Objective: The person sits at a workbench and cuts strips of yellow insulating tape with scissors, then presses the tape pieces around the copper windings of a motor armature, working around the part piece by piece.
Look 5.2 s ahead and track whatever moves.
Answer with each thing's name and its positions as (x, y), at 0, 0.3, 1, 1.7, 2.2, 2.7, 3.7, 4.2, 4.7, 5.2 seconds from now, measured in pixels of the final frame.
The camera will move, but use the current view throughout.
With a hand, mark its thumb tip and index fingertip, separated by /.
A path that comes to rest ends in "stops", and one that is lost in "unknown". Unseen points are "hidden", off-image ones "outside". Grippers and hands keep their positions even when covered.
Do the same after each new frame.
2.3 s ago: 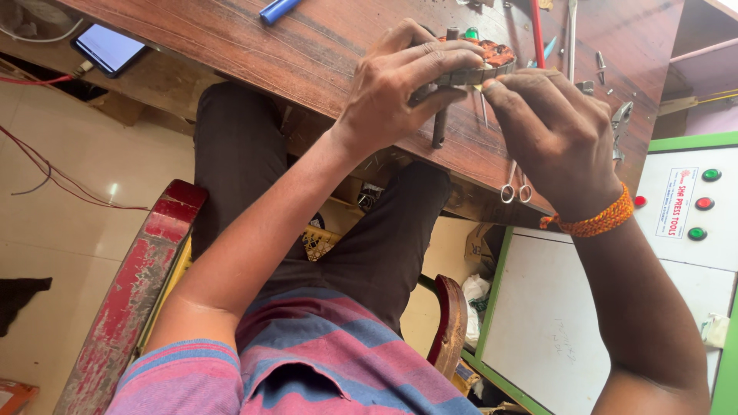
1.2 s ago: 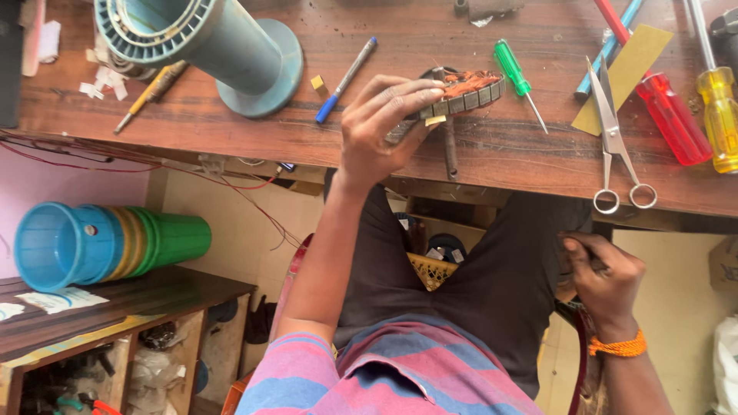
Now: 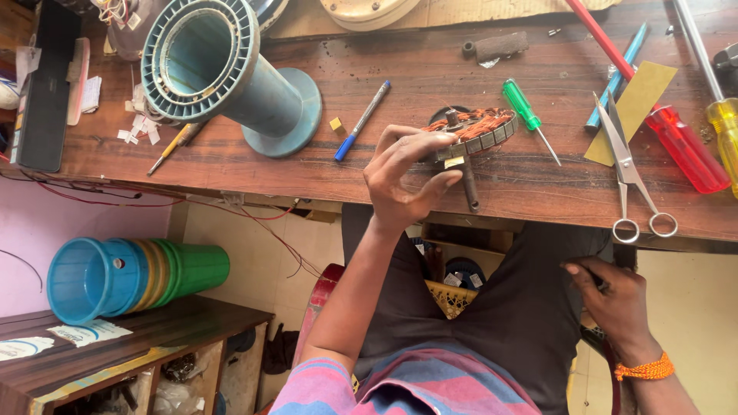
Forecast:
copper-wound motor armature: (467, 134) (467, 132) (447, 136) stops
steel scissors: (624, 168) (624, 168) (624, 168) (624, 168) (624, 168) (624, 168) (624, 168) (624, 168) (641, 213) (722, 305)
long yellow insulating strip: (631, 113) (631, 113) (631, 113) (631, 113) (631, 113) (631, 113) (631, 113) (631, 113) (621, 113) (601, 178)
small yellow tape piece: hidden hidden (412, 203) (468, 270) (420, 273) (421, 283) hidden hidden hidden hidden
left hand: (460, 174)/(445, 141) (457, 159)/(453, 143) (426, 215)/(412, 185) (468, 277)/(467, 271) (451, 264)/(450, 257) (451, 277)/(449, 271) (467, 287)/(469, 278) (478, 293)/(480, 286) (604, 199)/(611, 144) (586, 237)/(615, 217)
right hand: (570, 266)/(569, 262) (565, 266)/(564, 261) (565, 267)/(561, 265) (560, 271)/(558, 274) (555, 265)/(551, 266) (557, 261)/(548, 264) (634, 283)/(638, 292) (633, 234)/(653, 228) (632, 274)/(689, 223) (665, 297)/(691, 291)

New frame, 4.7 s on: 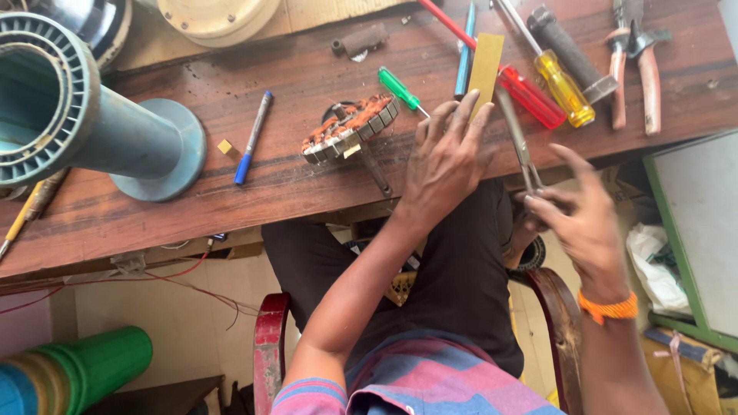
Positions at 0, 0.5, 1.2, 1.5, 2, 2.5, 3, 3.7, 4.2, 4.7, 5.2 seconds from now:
copper-wound motor armature: (351, 130) (351, 130) (351, 130) (351, 130) (351, 130) (361, 119) (362, 116) (360, 117) (360, 116) (356, 116) (350, 124)
steel scissors: (522, 153) (595, 206) (555, 241) (532, 212) (494, 154) (486, 144) (479, 138) (476, 138) (476, 139) (599, 158) (494, 221)
long yellow insulating strip: (484, 75) (478, 138) (418, 194) (473, 216) (422, 153) (413, 142) (406, 133) (405, 132) (405, 131) (370, 135) (388, 124)
left hand: (494, 147)/(486, 100) (490, 186)/(506, 162) (379, 222)/(371, 218) (442, 247)/(438, 244) (371, 187)/(341, 165) (361, 155)/(346, 143) (362, 151)/(349, 137) (358, 145)/(349, 136) (359, 146)/(351, 136) (360, 144)/(351, 138) (361, 148)/(351, 142)
right hand: (532, 204)/(556, 151) (559, 214)/(574, 203) (505, 270)/(514, 216) (465, 228)/(490, 206) (416, 160)/(448, 134) (400, 141)/(432, 123) (403, 139)/(431, 122) (403, 136)/(428, 124) (402, 136)/(429, 123) (518, 166)/(542, 150) (550, 290)/(536, 291)

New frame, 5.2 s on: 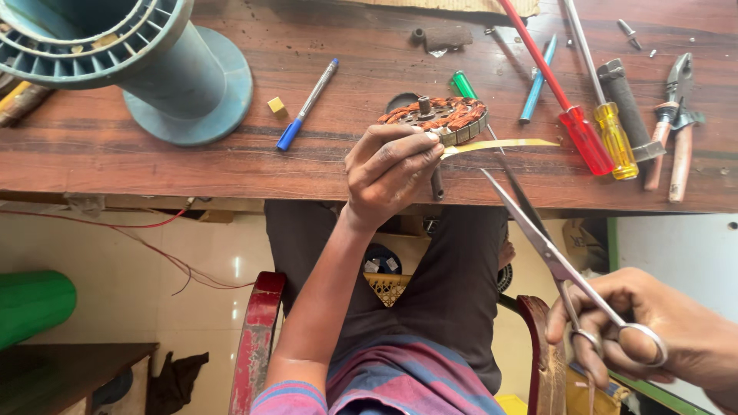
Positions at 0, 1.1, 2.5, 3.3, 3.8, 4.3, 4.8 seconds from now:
steel scissors: (553, 258) (522, 237) (667, 247) (619, 268) (473, 301) (483, 280) (488, 275)
long yellow insulating strip: (499, 144) (500, 144) (511, 284) (495, 253) (512, 220) (519, 231) (524, 227)
left hand: (442, 156)/(443, 149) (439, 157)/(442, 152) (465, 266)/(477, 263) (479, 252)/(481, 238) (471, 228)/(469, 234) (482, 236)/(481, 232) (485, 236)/(483, 232)
right hand: (614, 338)/(565, 329) (562, 332)/(564, 325) (637, 288)/(596, 254) (548, 248)/(567, 239) (474, 374)/(445, 319) (482, 354)/(456, 297) (499, 354)/(459, 293)

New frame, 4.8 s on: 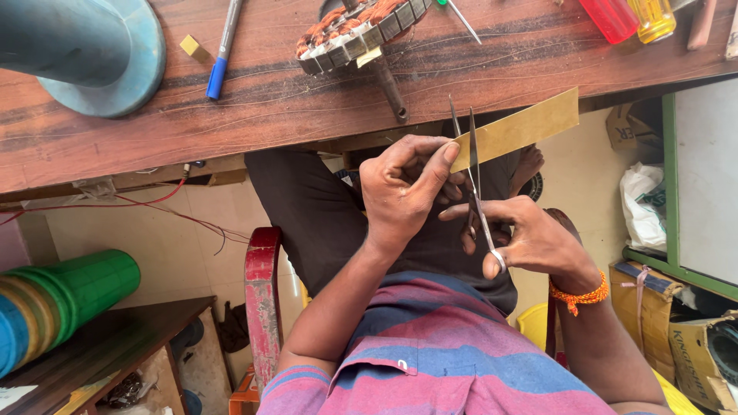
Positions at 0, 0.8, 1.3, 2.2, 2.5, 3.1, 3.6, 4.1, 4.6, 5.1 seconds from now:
copper-wound motor armature: (362, 31) (362, 31) (362, 31) (362, 31) (362, 31) (362, 31) (362, 31) (359, 12) stops
steel scissors: (475, 194) (479, 191) (477, 182) (493, 98) outside outside stops
long yellow insulating strip: (514, 129) (517, 128) (509, 123) (531, 12) (512, 23) (512, 23) (512, 23) hidden hidden hidden
small yellow tape piece: hidden hidden hidden (480, 58) (464, 98) (465, 139) (436, 81) (403, 17) (373, 21) (344, 21)
left hand: (453, 150)/(453, 145) (456, 148)/(457, 146) (450, 145)/(452, 144) (473, 43)/(478, 46) (454, 103)/(455, 93) (447, 138)/(444, 125) (363, 70)/(315, 39) (370, 57)/(326, 14) (363, 56)/(330, 16) (358, 57)/(327, 16)
right hand: (483, 278)/(446, 218) (492, 280)/(450, 216) (486, 271)/(464, 231) (489, 174)/(490, 163) (530, 70)/(560, 21) (478, 130)/(471, 110) outside (424, 3)/outside (398, 7)/outside (383, 27)/(351, 3)

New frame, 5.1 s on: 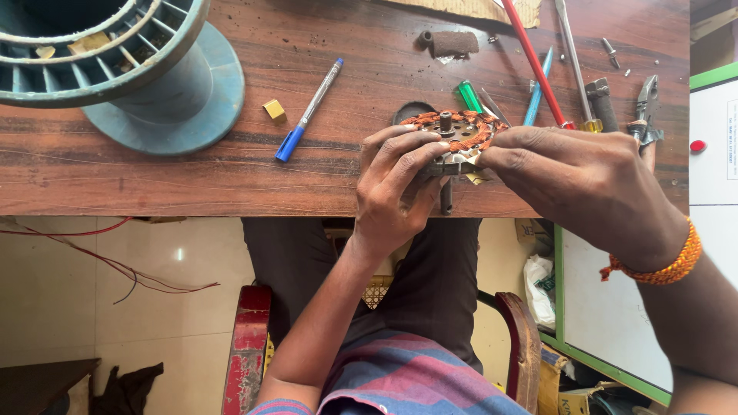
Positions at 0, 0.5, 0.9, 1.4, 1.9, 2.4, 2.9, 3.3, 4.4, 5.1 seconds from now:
small yellow tape piece: (472, 160) (468, 157) (465, 155) (468, 154) (470, 153) (471, 153) (476, 162) (478, 158) (465, 171) (484, 172)
left hand: (444, 175)/(442, 145) (443, 175)/(442, 145) (460, 180)/(453, 149) (460, 180)/(458, 148) (458, 176)/(459, 150) (456, 176)/(456, 150) (457, 176)/(460, 151) (453, 177)/(459, 151) (437, 172)/(452, 150) (452, 173)/(465, 168)
right hand: (502, 173)/(489, 154) (505, 170)/(482, 140) (493, 173)/(478, 148) (511, 174)/(485, 150) (506, 178)/(485, 150) (498, 171)/(483, 145) (511, 181)/(492, 153) (505, 167)/(497, 156) (475, 190)/(470, 173) (462, 182)/(456, 165)

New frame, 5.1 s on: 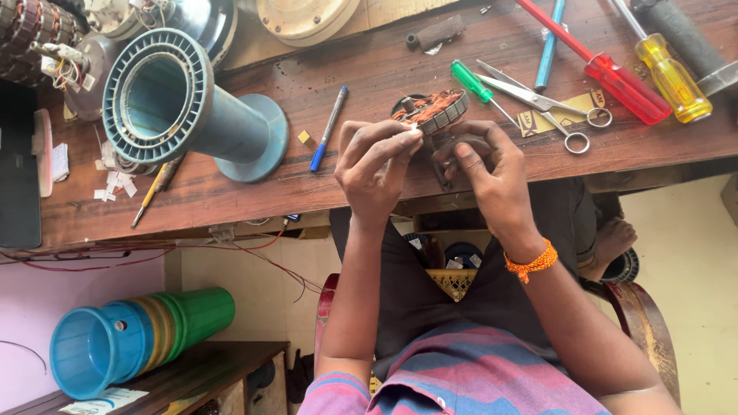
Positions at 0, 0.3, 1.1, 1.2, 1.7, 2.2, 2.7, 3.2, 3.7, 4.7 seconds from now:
small yellow tape piece: (413, 129) (406, 131) (406, 131) (406, 131) (406, 131) (406, 131) (417, 120) (424, 117) (430, 115) (430, 113)
left hand: (421, 140)/(417, 131) (424, 162)/(409, 146) (440, 172)/(453, 155) (445, 181)/(461, 162) (416, 215)/(457, 193) (440, 162)/(439, 150) (436, 139)/(439, 133) (442, 142)/(441, 138) (428, 75)/(433, 57) (411, 112)/(418, 100)
right hand: (458, 147)/(453, 132) (464, 151)/(459, 145) (461, 188)/(456, 172) (466, 196)/(468, 189) (444, 213)/(442, 204) (467, 149)/(466, 142) (415, 86)/(416, 76) (386, 56)/(394, 49) (380, 34)/(392, 29) (442, 175)/(454, 183)

